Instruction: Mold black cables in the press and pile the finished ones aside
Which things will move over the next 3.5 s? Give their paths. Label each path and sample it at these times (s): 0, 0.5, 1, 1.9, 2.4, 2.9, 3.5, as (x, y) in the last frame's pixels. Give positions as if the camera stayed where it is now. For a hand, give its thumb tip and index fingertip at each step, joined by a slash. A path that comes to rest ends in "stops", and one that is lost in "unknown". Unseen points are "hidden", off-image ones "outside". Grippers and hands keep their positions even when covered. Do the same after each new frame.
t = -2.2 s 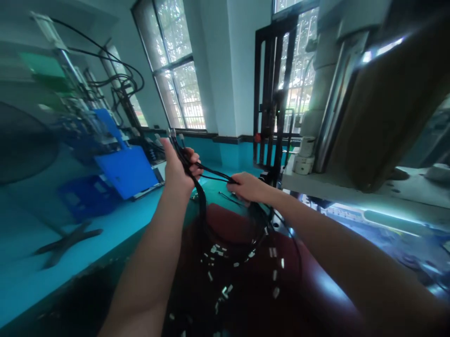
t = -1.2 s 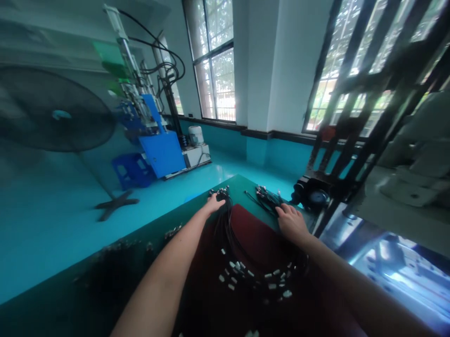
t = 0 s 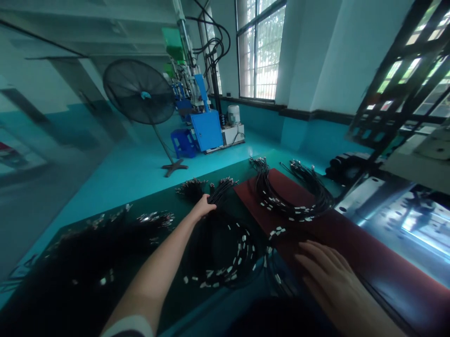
bunch of black cables with metal plugs: (213, 200) (192, 191) (201, 196) (214, 206) (215, 201) stops
left hand: (217, 206)/(210, 196) (194, 199)/(195, 191) (204, 203)/(200, 199) (218, 210)/(212, 204) (209, 205)/(206, 202) unknown
right hand: (306, 273)/(295, 256) (243, 242)/(238, 247) (213, 228)/(212, 234) (227, 219)/(225, 215) (230, 216)/(227, 213) (225, 217)/(220, 217) (226, 219)/(224, 218)

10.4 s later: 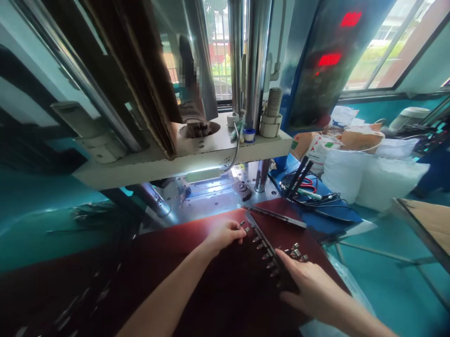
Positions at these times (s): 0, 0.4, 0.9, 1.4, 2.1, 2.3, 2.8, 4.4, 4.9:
bunch of black cables with metal plugs: (221, 247) (223, 246) (226, 254) (227, 255) (223, 252) (222, 253) (221, 255) (199, 221) (200, 219)
left hand: (247, 233)/(241, 240) (246, 230)/(244, 237) (249, 229)/(245, 239) (248, 230)/(244, 239) (245, 225)/(238, 230) (246, 227)/(238, 232) (245, 227)/(238, 232) (214, 210)/(214, 212) (214, 206)/(215, 208)
right hand: (290, 291)/(273, 252) (286, 280)/(270, 249) (285, 285)/(271, 248) (284, 285)/(269, 248) (284, 283)/(272, 247) (285, 285)/(272, 247) (285, 288)/(268, 249) unknown

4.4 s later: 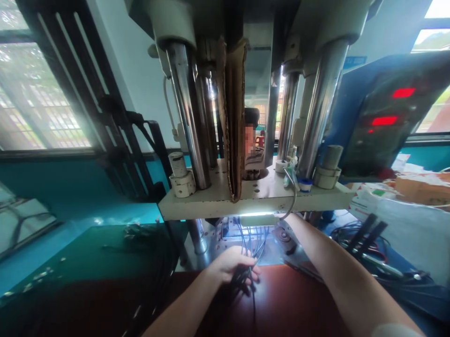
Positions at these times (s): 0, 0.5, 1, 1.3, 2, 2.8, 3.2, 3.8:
left hand: (255, 261)/(254, 264) (254, 255)/(254, 258) (234, 232)/(244, 228) (228, 234)/(240, 228) (239, 231)/(250, 225) (260, 231)/(259, 223) (260, 230)/(258, 221) (248, 224)/(247, 218)

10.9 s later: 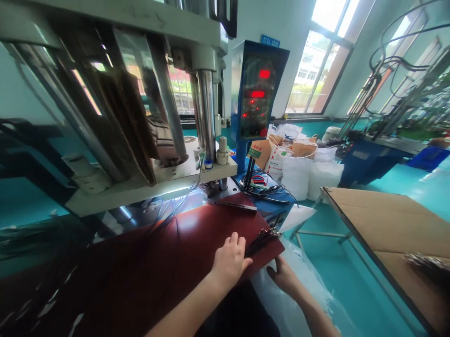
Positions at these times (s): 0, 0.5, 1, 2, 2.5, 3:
bunch of black cables with metal plugs: (255, 246) (242, 234) (216, 254) (214, 261) stops
left hand: (247, 257)/(244, 245) (244, 238)/(243, 245) (209, 262)/(216, 267) (205, 272)/(213, 274) (216, 253)/(221, 260) (215, 245)/(220, 250)
right hand: (271, 269)/(266, 248) (276, 256)/(266, 248) (216, 243)/(212, 241) (207, 240)/(204, 237) (213, 218)/(201, 210) (203, 230)/(191, 223)

